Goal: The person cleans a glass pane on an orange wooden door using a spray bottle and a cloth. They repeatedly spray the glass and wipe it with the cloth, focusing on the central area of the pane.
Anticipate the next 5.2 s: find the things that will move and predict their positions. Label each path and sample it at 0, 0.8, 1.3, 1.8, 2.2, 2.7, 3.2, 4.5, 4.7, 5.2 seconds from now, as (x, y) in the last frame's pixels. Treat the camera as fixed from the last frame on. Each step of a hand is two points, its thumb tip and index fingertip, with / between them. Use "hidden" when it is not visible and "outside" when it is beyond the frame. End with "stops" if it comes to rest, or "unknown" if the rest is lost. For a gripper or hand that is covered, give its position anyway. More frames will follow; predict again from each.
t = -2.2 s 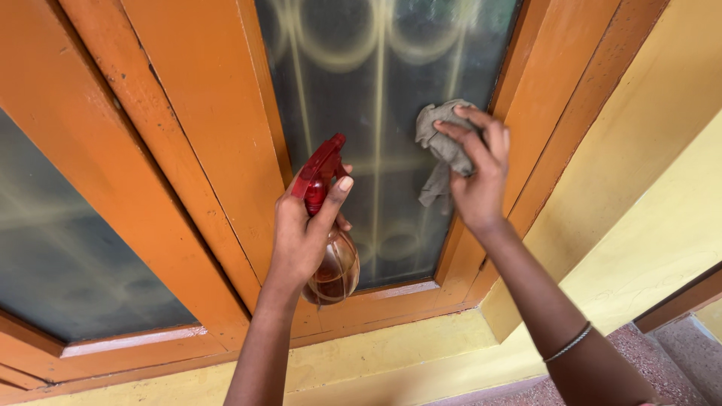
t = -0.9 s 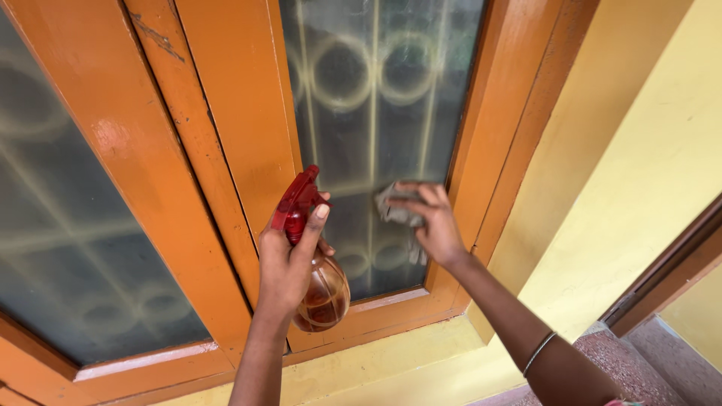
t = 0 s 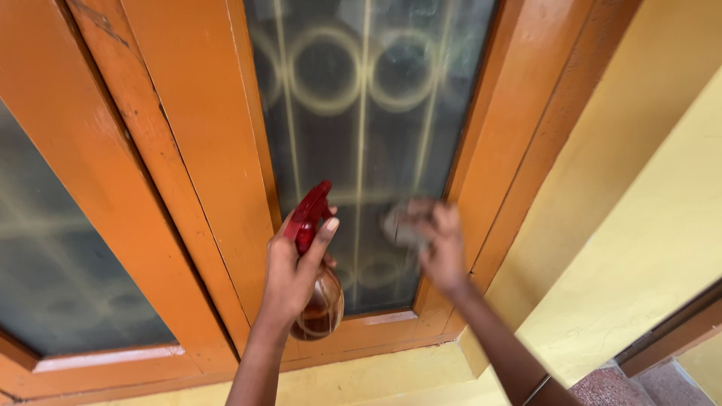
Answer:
spray bottle with red trigger head: (312, 266) (319, 263) (311, 269) (306, 267) (288, 261) (257, 281) (247, 294) (261, 311) (268, 312) (287, 309)
grey cloth: (406, 228) (400, 219) (381, 265) (389, 191) (364, 222) (339, 273) (315, 221) (318, 319) (327, 319) (392, 320)
left hand: (334, 219)/(329, 207) (337, 220)/(330, 206) (328, 227)/(324, 215) (324, 223)/(316, 209) (303, 220)/(298, 207) (272, 239)/(263, 215) (260, 253)/(255, 232) (274, 271)/(272, 258) (285, 271)/(283, 262) (306, 267)/(304, 262)
right hand: (428, 244)/(402, 219) (420, 237)/(389, 214) (392, 275)/(365, 263) (409, 212)/(378, 181) (379, 229)/(348, 212) (358, 281)/(321, 278) (333, 236)/(300, 220) (326, 333)/(302, 323) (339, 333)/(312, 324) (408, 335)/(383, 314)

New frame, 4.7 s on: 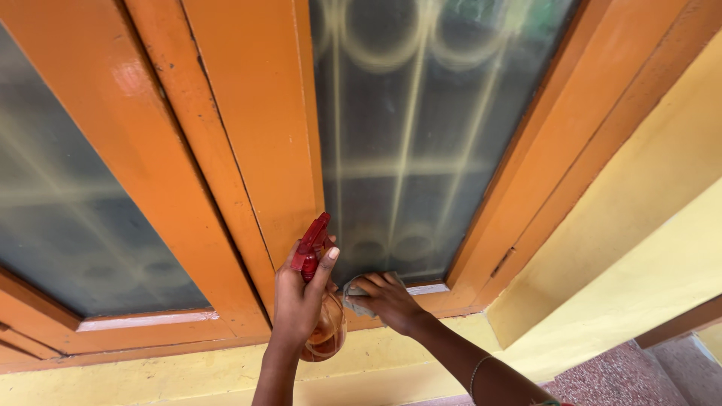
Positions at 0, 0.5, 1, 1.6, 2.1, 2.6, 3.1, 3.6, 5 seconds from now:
spray bottle with red trigger head: (317, 291) (337, 289) (353, 255) (354, 188) (342, 198) (319, 191) (319, 175) (324, 150) (294, 144)
grey cloth: (364, 294) (430, 298) (462, 215) (460, 153) (440, 60) (493, 27) (442, 117) (450, 26) outside
left hand: (336, 250)/(330, 238) (357, 247)/(352, 239) (375, 210)/(370, 199) (377, 123)/(365, 106) (359, 132)/(351, 118) (326, 125)/(320, 106) (340, 106)/(337, 98) (351, 65)/(336, 47) (314, 38)/(300, 7)
right hand: (376, 309)/(349, 299) (447, 313)/(421, 291) (477, 232)/(459, 203) (432, 178)/(437, 123) (443, 91)/(416, 40) (492, 64)/outside (454, 125)/(403, 94) (452, 60)/(419, 3) outside

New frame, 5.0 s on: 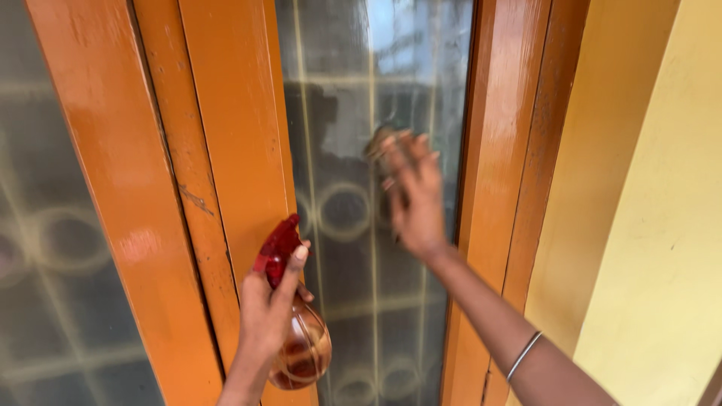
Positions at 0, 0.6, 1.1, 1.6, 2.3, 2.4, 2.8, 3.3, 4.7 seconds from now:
spray bottle with red trigger head: (291, 306) (296, 305) (303, 299) (295, 301) (301, 297) (300, 301) (297, 300) (303, 306) (337, 315)
grey cloth: (394, 164) (418, 198) (371, 268) (371, 169) (362, 173) (359, 205) (353, 241) (359, 277) (437, 220)
left hand: (302, 248)/(294, 227) (309, 246)/(301, 225) (312, 242)/(304, 221) (309, 245)/(299, 231) (313, 244)/(302, 228) (312, 248)/(302, 232) (308, 245)/(298, 225) (316, 251)/(308, 238) (350, 265)/(345, 260)
right hand: (393, 186)/(384, 147) (438, 217)/(398, 185) (375, 285)/(334, 282) (396, 194)/(352, 162) (380, 184)/(336, 162) (369, 216)/(324, 204) (355, 250)/(312, 247) (360, 290)/(319, 294) (464, 238)/(425, 226)

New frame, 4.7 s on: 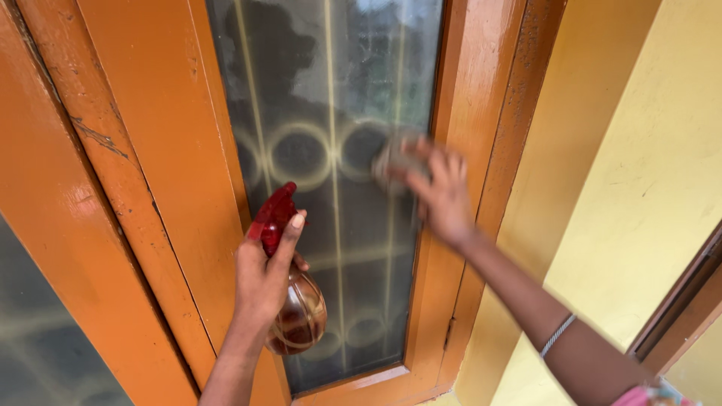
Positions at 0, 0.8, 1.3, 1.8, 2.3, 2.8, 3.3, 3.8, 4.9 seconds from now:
spray bottle with red trigger head: (288, 274) (327, 266) (359, 170) (329, 92) (256, 80) (223, 103) (213, 91) (195, 90) (133, 82)
grey cloth: (404, 167) (441, 202) (491, 86) outside outside outside (320, 73) outside outside
left hand: (300, 217)/(298, 212) (345, 224)/(334, 207) (387, 80)/(372, 87) outside/(360, 4) outside outside/(235, 15) outside outside outside
right hand: (434, 188)/(390, 174) (463, 225)/(427, 199) (523, 111)/(477, 77) outside (398, 18)/outside outside (319, 87)/(252, 66) outside outside

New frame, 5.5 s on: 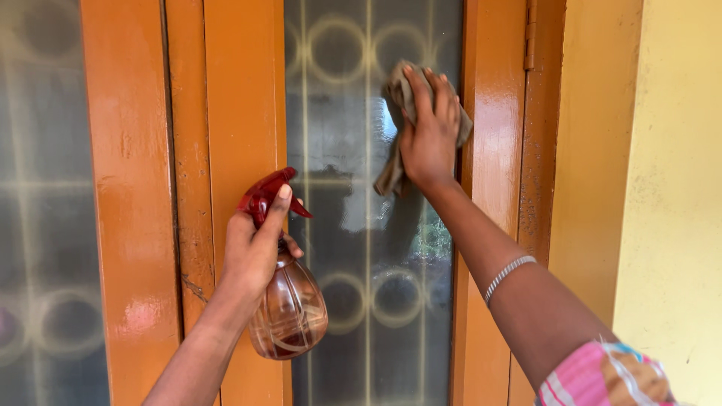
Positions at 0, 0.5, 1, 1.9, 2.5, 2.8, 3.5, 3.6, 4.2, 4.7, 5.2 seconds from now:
spray bottle with red trigger head: (280, 265) (274, 297) (280, 296) (279, 299) (273, 300) (264, 299) (258, 358) (265, 362) (255, 390) (266, 384) (277, 405)
grey cloth: (416, 113) (416, 262) (418, 185) (392, 162) (375, 182) (396, 130) (340, 341) (339, 346) (376, 284) (394, 267) (400, 390)
left hand: (285, 188)/(293, 203) (281, 221)/(292, 241) (287, 221)/(298, 239) (287, 225)/(296, 235) (282, 226)/(291, 241) (271, 228)/(280, 229) (263, 288)/(271, 276) (270, 291)/(278, 281) (261, 318)/(267, 298) (273, 321)/(276, 301) (284, 338)/(286, 321)
right hand: (413, 116)/(408, 71) (419, 274)/(399, 237) (427, 203)/(398, 160) (402, 181)/(371, 139) (385, 187)/(350, 167) (397, 137)/(387, 91) (342, 362)/(293, 361) (350, 370)/(297, 375) (383, 299)/(353, 273) (407, 289)/(369, 271) (410, 402)/(362, 393)

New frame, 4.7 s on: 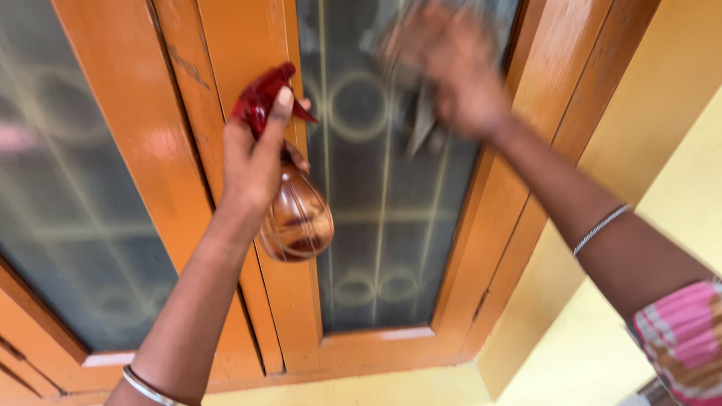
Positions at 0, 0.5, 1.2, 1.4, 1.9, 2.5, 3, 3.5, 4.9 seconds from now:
spray bottle with red trigger head: (284, 167) (297, 189) (305, 199) (311, 198) (332, 223) (337, 219) (324, 214) (323, 219) (302, 210)
grey cloth: (432, 54) (420, 196) (420, 178) (419, 202) (420, 214) (424, 191) (446, 126) (415, 173) (379, 182)
left hand: (286, 94)/(288, 82) (300, 119)/(302, 109) (308, 132)/(308, 121) (315, 133)/(315, 124) (338, 164)/(336, 161) (343, 162)/(337, 154) (330, 158)/(331, 152) (328, 167)/(329, 160) (311, 157)/(308, 144)
right hand: (444, 88)/(400, 57) (427, 207)/(382, 195) (427, 192)/(391, 169) (429, 214)/(388, 200) (429, 221)/(390, 213) (432, 210)/(399, 192) (462, 160)/(431, 123) (426, 193)/(396, 172) (400, 187)/(358, 180)

